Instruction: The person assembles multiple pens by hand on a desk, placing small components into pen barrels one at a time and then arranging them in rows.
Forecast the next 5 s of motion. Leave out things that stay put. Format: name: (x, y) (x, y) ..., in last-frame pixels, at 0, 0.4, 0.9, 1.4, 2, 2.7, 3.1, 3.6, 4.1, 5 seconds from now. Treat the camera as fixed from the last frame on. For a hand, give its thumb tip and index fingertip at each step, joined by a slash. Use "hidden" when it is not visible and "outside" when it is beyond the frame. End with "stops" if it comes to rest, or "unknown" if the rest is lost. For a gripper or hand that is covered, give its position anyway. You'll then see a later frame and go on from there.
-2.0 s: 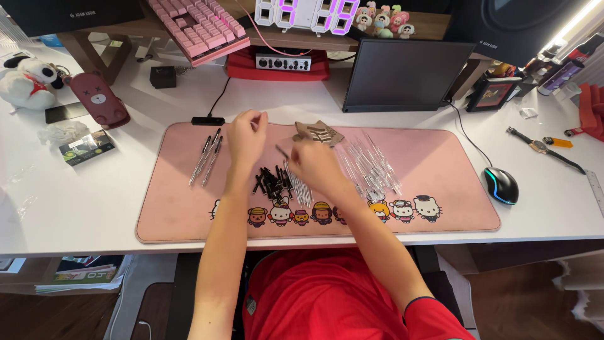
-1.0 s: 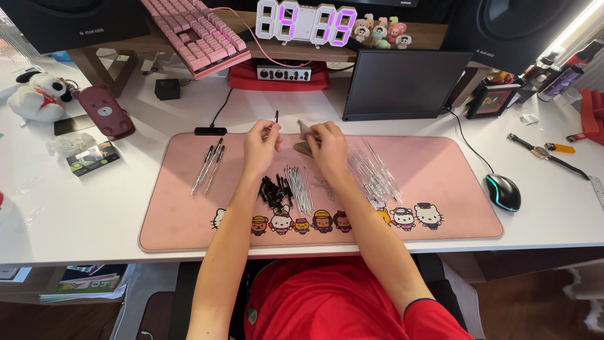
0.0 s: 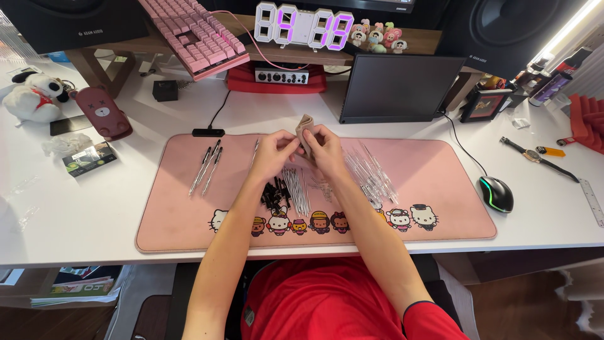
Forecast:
left hand: (298, 141)/(301, 142) (295, 141)/(298, 140) (299, 141)/(297, 136) (297, 140)/(296, 135) (293, 131)/(292, 126) (296, 135)/(291, 129) (299, 137)/(294, 134) (298, 139)/(296, 139) (298, 138)/(299, 146) (299, 140)/(298, 138)

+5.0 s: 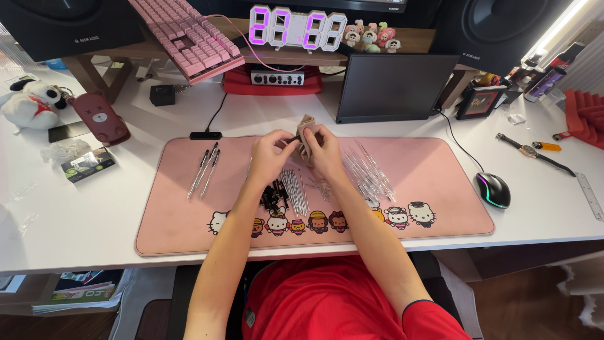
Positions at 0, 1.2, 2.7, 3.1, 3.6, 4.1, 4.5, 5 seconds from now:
brown paper packet of pen clips: (306, 135) (303, 135) (302, 139) (302, 138) (300, 141) (296, 146) (295, 153) (295, 153)
black pen clicker piece: (293, 139) hidden hidden hidden (292, 128) (279, 114) (286, 122) (301, 130)
left hand: (295, 140)/(294, 139) (300, 140)/(295, 135) (293, 137)/(295, 140) (295, 141)/(297, 142) (284, 130)/(286, 131) (269, 121)/(269, 122) (277, 127)/(276, 127) (294, 137)/(293, 138)
right hand: (306, 129)/(306, 137) (304, 129)/(304, 134) (301, 132)/(304, 139) (302, 131)/(304, 137) (299, 132)/(303, 136) (299, 142)/(305, 122) (289, 153)/(288, 148) (297, 135)/(295, 137)

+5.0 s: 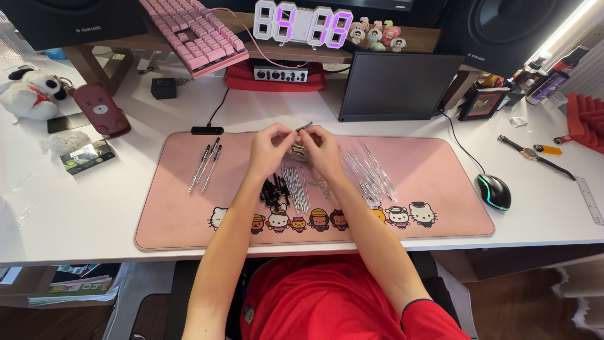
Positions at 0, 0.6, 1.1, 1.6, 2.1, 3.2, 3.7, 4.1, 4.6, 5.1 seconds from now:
clear pen barrel with refill: hidden (252, 156) (255, 145) (280, 155) (284, 155) (285, 152) (285, 153) (286, 152) (291, 150) (297, 142)
left hand: (297, 134)/(296, 135) (244, 130)/(240, 130) (259, 146)/(248, 148) (289, 147)/(291, 143) (296, 147)/(297, 146) (297, 142)/(297, 142) (296, 141)/(297, 141) (296, 139)/(296, 139) (299, 141)/(300, 141) (302, 146)/(302, 144)
right hand: (300, 132)/(298, 133) (316, 125)/(310, 127) (314, 128)/(313, 123) (319, 124)/(320, 117) (322, 121)/(322, 116) (308, 128)/(308, 123) (309, 129)/(306, 125) (304, 132)/(302, 122) (304, 131)/(308, 117) (306, 133)/(316, 109)

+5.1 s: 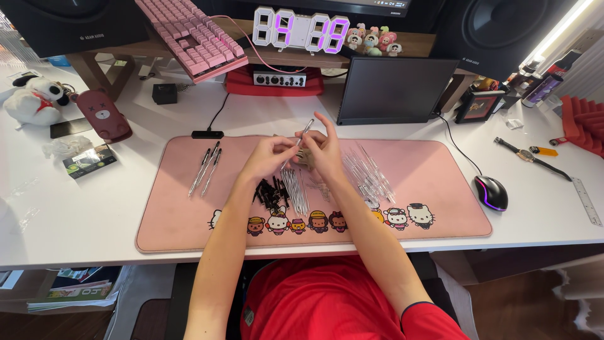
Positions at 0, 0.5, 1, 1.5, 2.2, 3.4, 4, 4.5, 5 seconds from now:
black pen clicker piece: (310, 123) (312, 121) (311, 124) (315, 123) (320, 132) (315, 129) (255, 113) (306, 129) (319, 122)
clear pen barrel with refill: (296, 145) (299, 143) (297, 145) (300, 140) (292, 133) (293, 137) (280, 129) (290, 153) (304, 146)
left hand: (301, 149)/(301, 147) (301, 151)/(300, 148) (300, 149)/(300, 148) (298, 148)/(300, 145) (279, 128)/(280, 129) (282, 128)/(291, 135) (266, 120)/(269, 118) (297, 138)/(298, 133) (301, 146)/(301, 146)
right hand: (305, 136)/(315, 113) (304, 135)/(316, 113) (306, 135)/(313, 118) (309, 133)/(320, 113) (310, 127)/(310, 129) (313, 128)/(312, 127) (295, 143)/(291, 141) (301, 136)/(297, 126) (317, 128)/(321, 116)

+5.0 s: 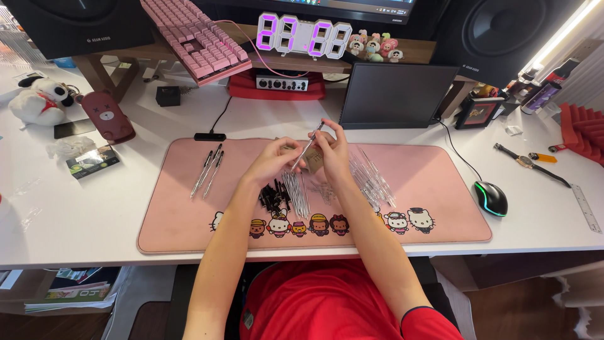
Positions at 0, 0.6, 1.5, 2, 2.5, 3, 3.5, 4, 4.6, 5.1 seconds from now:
black pen clicker piece: (320, 126) (318, 126) (320, 127) (322, 132) (293, 154) (317, 134) (264, 120) (265, 110) (204, 118) (203, 151)
clear pen barrel with refill: (305, 149) (303, 149) (302, 147) (296, 130) (282, 134) (297, 144) (286, 130) (280, 133) (199, 139) (197, 169)
left hand: (302, 150)/(302, 149) (302, 152)/(301, 148) (300, 148)/(299, 145) (266, 120)/(281, 125) (283, 129)/(291, 132) (284, 132)/(297, 141) (278, 127)/(280, 121) (273, 124)/(276, 119) (202, 132)/(198, 128) (199, 162)/(196, 161)
right hand: (318, 132)/(323, 120) (313, 134)/(320, 118) (321, 129)/(323, 121) (321, 130)/(324, 130) (305, 137)/(298, 141) (319, 129)/(312, 135) (308, 138)/(304, 140) (290, 157)/(289, 150) (343, 158)/(346, 140) (382, 170)/(387, 165)

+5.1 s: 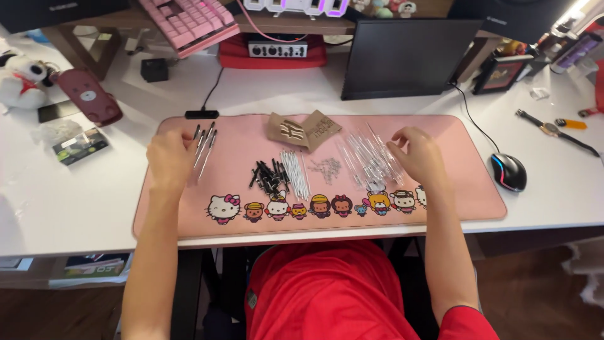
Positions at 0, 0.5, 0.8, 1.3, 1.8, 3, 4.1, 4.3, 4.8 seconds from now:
brown paper packet of pen clips: (302, 130) (302, 130) (302, 130) (302, 130) (302, 130) (301, 126) (299, 118) (302, 115) (310, 115)
clear pen barrel with refill: (191, 151) (194, 156) (196, 155) (192, 164) stops
empty clear pen barrel: hidden (389, 162) (389, 162) (382, 149) (371, 114) (246, 82) (303, 92) (309, 90) (325, 95)
left hand: (193, 143)/(190, 142) (201, 151)/(195, 151) (205, 146)/(194, 148) (255, 110)/(246, 118) (289, 110)/(288, 116) (256, 100)/(250, 96) (292, 123)/(289, 116) (294, 126)/(285, 113) (291, 119)/(290, 115)
right hand: (389, 146)/(394, 140) (388, 152)/(391, 148) (388, 153)/(391, 151) (391, 152)/(391, 154) (375, 121)/(379, 117) (279, 128)/(281, 122) (296, 105)/(293, 110) (300, 102)/(299, 108) (318, 94)/(314, 98)

